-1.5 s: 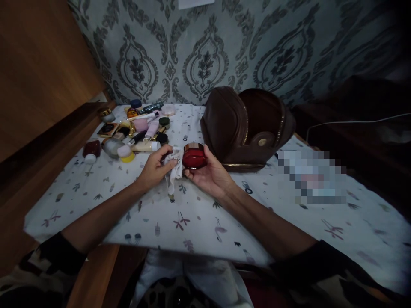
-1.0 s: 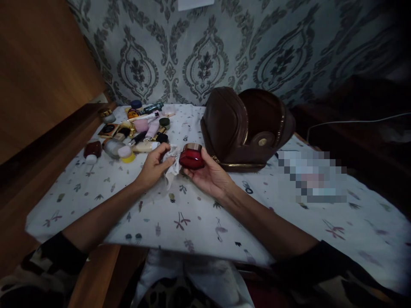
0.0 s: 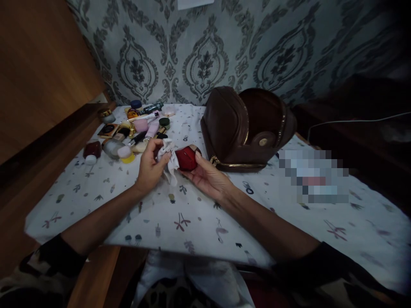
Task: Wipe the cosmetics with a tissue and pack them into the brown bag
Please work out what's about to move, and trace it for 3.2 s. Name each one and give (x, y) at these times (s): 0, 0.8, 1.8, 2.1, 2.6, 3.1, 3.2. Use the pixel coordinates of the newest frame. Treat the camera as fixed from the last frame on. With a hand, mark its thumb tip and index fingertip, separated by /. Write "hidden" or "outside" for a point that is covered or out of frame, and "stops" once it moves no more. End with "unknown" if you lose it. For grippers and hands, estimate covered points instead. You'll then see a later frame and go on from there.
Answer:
red cosmetic jar with gold lid: (187, 158) (191, 158) (187, 155) (190, 153) (181, 162) stops
white tissue: (169, 159) (180, 164) (174, 169) (179, 168) (178, 180) (178, 185) (179, 184)
left hand: (171, 152)/(166, 147) (172, 163)/(184, 166) (176, 152)/(171, 158) (186, 165)/(181, 152) (182, 160)/(182, 147) (174, 152)/(181, 160) (177, 154)/(184, 156)
right hand: (193, 152)/(189, 150) (197, 146)/(187, 152) (193, 150)/(189, 150) (194, 148)/(190, 149) (186, 161)/(187, 155) (190, 159)/(185, 154) (193, 157)/(186, 150)

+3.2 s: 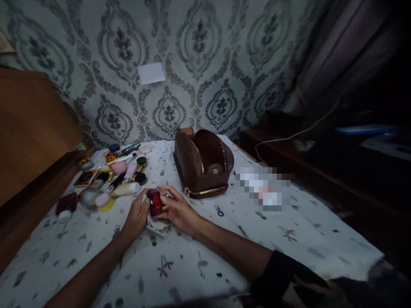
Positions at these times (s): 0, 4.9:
white tissue: (155, 223) (162, 207)
left hand: (149, 196)/(158, 193) (159, 195)/(161, 193)

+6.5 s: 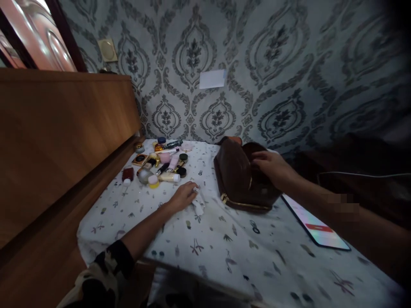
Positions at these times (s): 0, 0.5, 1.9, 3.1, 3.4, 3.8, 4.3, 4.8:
white tissue: (197, 204) (193, 198) hidden (195, 182) (208, 183) (198, 179) (198, 178) (204, 180)
frosted silver jar with gold lid: (144, 175) (144, 175) hidden (198, 193) (208, 191) (203, 189) (203, 187) (206, 187)
right hand: (253, 149)/(251, 153) (196, 181)/(191, 177) (189, 190)/(186, 189) (204, 181)/(199, 184) (212, 179)/(206, 177) (208, 181)/(204, 181) (207, 181)/(203, 180) (211, 180)/(207, 179)

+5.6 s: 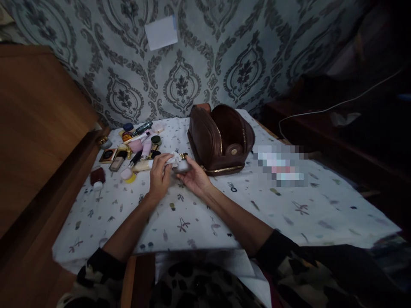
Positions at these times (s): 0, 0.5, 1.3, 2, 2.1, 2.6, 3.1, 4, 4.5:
white tissue: (173, 160) (179, 165) (172, 162) (178, 165) (175, 163) (179, 166) (172, 162) (180, 168) (172, 164)
left hand: (170, 164)/(175, 157) (174, 169)/(180, 163) (170, 164)/(174, 158) (174, 169)/(179, 163) (170, 166)/(175, 160) (174, 169)/(179, 164) (171, 164)/(174, 158) (176, 170)/(181, 166) (172, 164)/(175, 159)

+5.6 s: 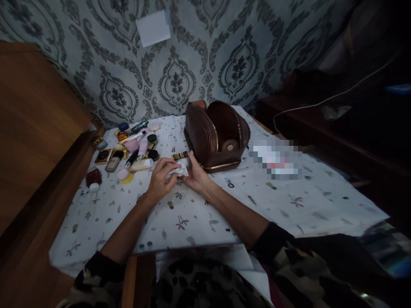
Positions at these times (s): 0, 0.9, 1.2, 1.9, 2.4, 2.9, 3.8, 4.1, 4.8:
white tissue: (179, 170) (172, 167) (169, 167) (167, 164) (166, 164) (169, 168) (171, 171) (166, 167) (165, 169)
left hand: (176, 172)/(181, 168) (174, 168)/(176, 164) (171, 167)/(174, 163) (168, 164)/(170, 161) (168, 163)/(169, 160) (171, 167)/(172, 165) (173, 168)/(174, 167) (167, 162)/(168, 162) (168, 162)/(168, 161)

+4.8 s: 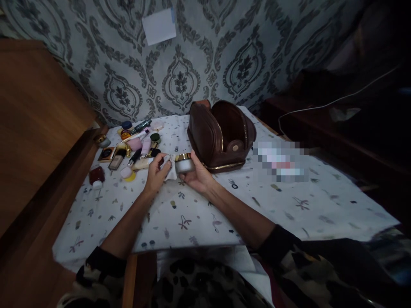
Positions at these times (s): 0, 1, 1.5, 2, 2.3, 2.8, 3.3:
white tissue: (168, 168) (167, 162) (179, 160) (171, 161) (176, 172) (166, 167) (179, 165)
frosted silver jar with gold lid: (184, 163) (181, 162) (185, 157) (182, 156) (183, 155) (179, 159) (184, 169)
left hand: (171, 161)/(171, 161) (168, 160)/(171, 155) (174, 166)/(183, 159) (171, 162)/(174, 158) (177, 165)/(170, 171) (165, 155)/(165, 155) (177, 168)/(181, 166)
right hand: (190, 148)/(183, 155) (185, 152)/(182, 154) (185, 152)/(182, 155) (189, 150)/(187, 154) (185, 152)/(186, 154) (181, 158)/(182, 154) (175, 174)/(175, 159)

